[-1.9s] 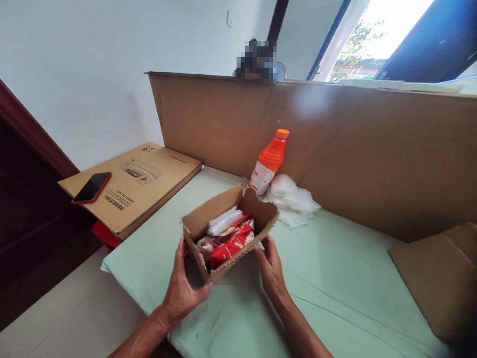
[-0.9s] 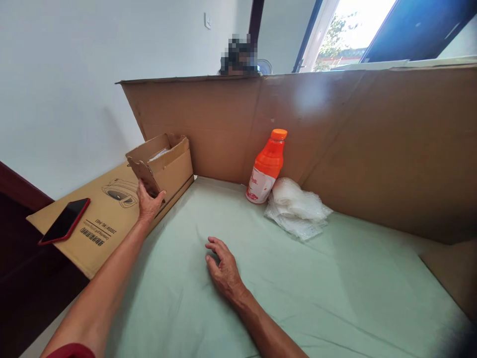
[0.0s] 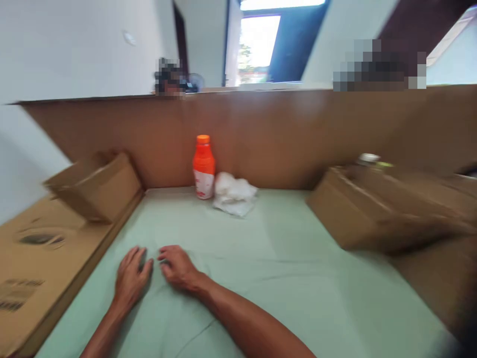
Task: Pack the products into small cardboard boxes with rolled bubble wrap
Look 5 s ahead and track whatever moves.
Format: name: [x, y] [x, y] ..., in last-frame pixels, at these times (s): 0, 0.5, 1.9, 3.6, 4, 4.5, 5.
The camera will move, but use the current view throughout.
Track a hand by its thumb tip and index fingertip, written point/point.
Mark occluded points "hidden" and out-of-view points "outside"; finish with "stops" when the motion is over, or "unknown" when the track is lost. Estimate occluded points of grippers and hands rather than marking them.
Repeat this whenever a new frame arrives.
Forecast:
small cardboard box with red snack bags: [365, 207] [365, 207] [276, 287] [254, 259] [234, 248] [233, 244] [233, 244]
bubble wrap strip: hidden hidden hidden [258, 192] [314, 240] [311, 243] [303, 276]
left hand: [149, 259]/[145, 247] [200, 289]/[192, 269] [248, 352]/[238, 326] [212, 284]/[202, 271] [211, 278]/[203, 267] [216, 297]/[200, 274] [210, 308]/[194, 284]

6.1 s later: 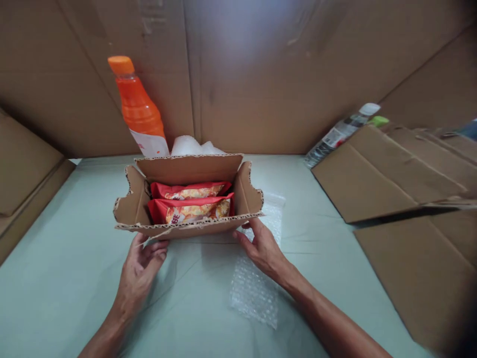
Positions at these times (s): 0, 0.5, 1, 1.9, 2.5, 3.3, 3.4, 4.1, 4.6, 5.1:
small cardboard box with red snack bags: [190, 199] [188, 212] stops
bubble wrap strip: [258, 261] [258, 261] [263, 269] [260, 304] [257, 333] [253, 356] [251, 348] outside [245, 355] outside
left hand: [166, 247]/[152, 226] [183, 336]/[190, 313] outside/[227, 316] [231, 334]/[229, 290] outside/[237, 326] outside/[232, 337] outside/[230, 323] outside/[224, 327] outside/[189, 306] outside/[205, 308]
right hand: [238, 230]/[235, 214] [270, 345]/[258, 318] [278, 341]/[259, 320] outside outside/[269, 357] outside/[259, 350] outside/[270, 353] outside/[263, 344] outside/[246, 337] outside

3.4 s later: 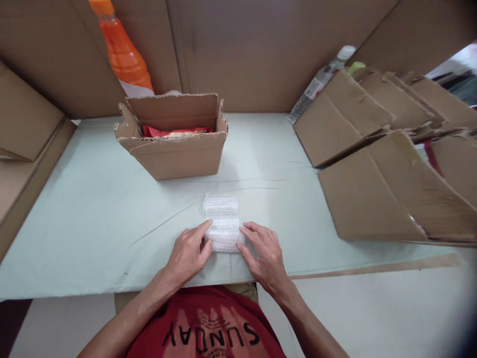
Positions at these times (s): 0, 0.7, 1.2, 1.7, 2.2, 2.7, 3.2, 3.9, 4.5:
small cardboard box with red snack bags: [176, 137] [176, 137] [176, 137] [176, 137] [180, 137] [158, 201] [150, 204] [148, 203] [148, 194]
bubble wrap strip: [222, 225] [219, 233] [217, 224] [208, 242] [226, 221] [205, 171] [154, 216] [160, 215] [166, 214]
left hand: [207, 240]/[212, 223] [203, 239]/[208, 223] [196, 237]/[184, 215] [203, 241]/[194, 213] [145, 149]/[155, 117] [108, 245]/[123, 240] [110, 251]/[124, 245] [109, 248]/[121, 243] unknown
right hand: [240, 242]/[236, 231] [237, 239]/[233, 229] [227, 235]/[221, 224] [217, 253]/[211, 236] [235, 227]/[232, 222] [240, 183]/[231, 166] [178, 191]/[190, 197] [191, 206]/[194, 211] [225, 187]/[219, 179]

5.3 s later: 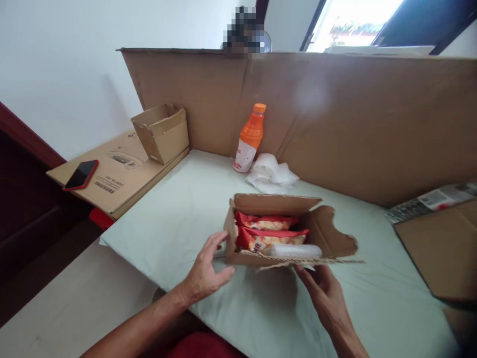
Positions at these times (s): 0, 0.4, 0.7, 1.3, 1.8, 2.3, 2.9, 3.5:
small cardboard box with red snack bags: [282, 236] [229, 208] [160, 185] [121, 158] [146, 165] stops
small cardboard box with white and blue packets: outside outside outside outside outside outside outside [339, 286]
bubble wrap strip: [293, 252] [244, 216] hidden hidden hidden hidden hidden hidden
left hand: [229, 267]/[225, 231] [200, 245]/[180, 202] [147, 218]/[117, 196] [126, 181]/[97, 166] [168, 237]/[165, 220] [210, 264]/[219, 251] [254, 310]/[266, 303] [236, 287]/[237, 256]
right hand: [294, 262]/[296, 256] [243, 225]/[248, 215] [191, 197]/[196, 177] [186, 214]/[181, 211] [182, 222]/[176, 217] [253, 279]/[252, 269] outside outside

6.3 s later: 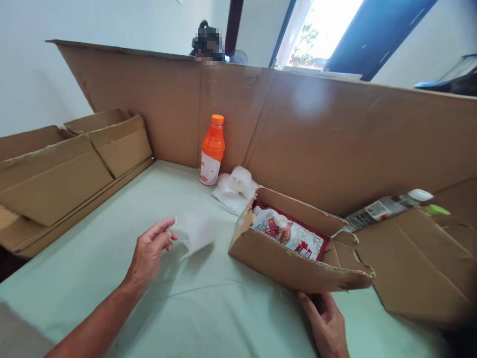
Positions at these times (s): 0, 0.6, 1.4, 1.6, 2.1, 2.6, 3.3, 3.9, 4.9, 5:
small cardboard box with white and blue packets: [291, 244] [288, 239] [287, 238] [290, 238] [288, 238] [290, 240] [284, 237] [278, 234] stops
bubble wrap strip: [194, 231] [173, 256] [179, 274] [182, 283] [185, 273] [186, 285] [192, 286] [190, 287] [191, 291] [194, 291]
left hand: [174, 231]/[175, 221] [144, 282]/[150, 265] [165, 269]/[166, 248] [166, 275]/[164, 252] [166, 259]/[171, 240] [193, 249]/[197, 231] [185, 261]/[195, 237] [159, 319]/[182, 301] [164, 313]/[177, 289] [165, 311]/[178, 286]
right hand: [299, 290]/[303, 286] [294, 289]/[299, 283] [294, 290]/[298, 284] [295, 290]/[298, 285] [295, 290]/[298, 284] [296, 290]/[298, 282] [288, 285]/[291, 277] [270, 352]/[262, 325] [213, 332]/[210, 317] [209, 346]/[202, 329]

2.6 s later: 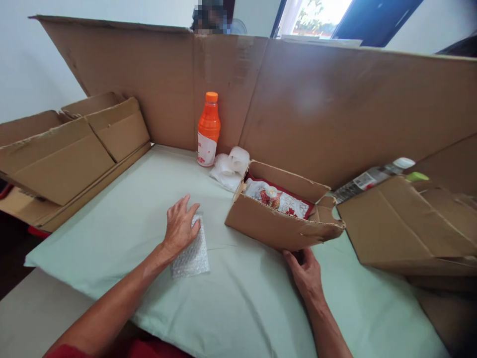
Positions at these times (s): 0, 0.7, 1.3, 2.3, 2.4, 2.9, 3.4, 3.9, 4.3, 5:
small cardboard box with white and blue packets: [282, 208] [276, 205] [271, 203] stops
bubble wrap strip: [191, 249] [196, 250] [194, 248] [195, 253] [197, 253] [192, 260] [193, 264] [195, 257] [189, 277] [263, 246]
left hand: [195, 220]/[198, 206] [189, 231]/[196, 211] [169, 272]/[188, 258] [173, 269]/[183, 252] [174, 268]/[184, 250] [172, 286]/[184, 264] [177, 270]/[186, 251] [169, 265]/[167, 243] [180, 278]/[179, 249] [203, 250]/[213, 226]
right hand: [286, 249]/[289, 245] [279, 246]/[283, 241] [261, 292]/[255, 274] [214, 279]/[211, 269] [211, 288]/[204, 277] [199, 284]/[191, 281] [199, 292]/[194, 284] [202, 275]/[195, 266] [202, 282]/[199, 271] [284, 262]/[281, 258]

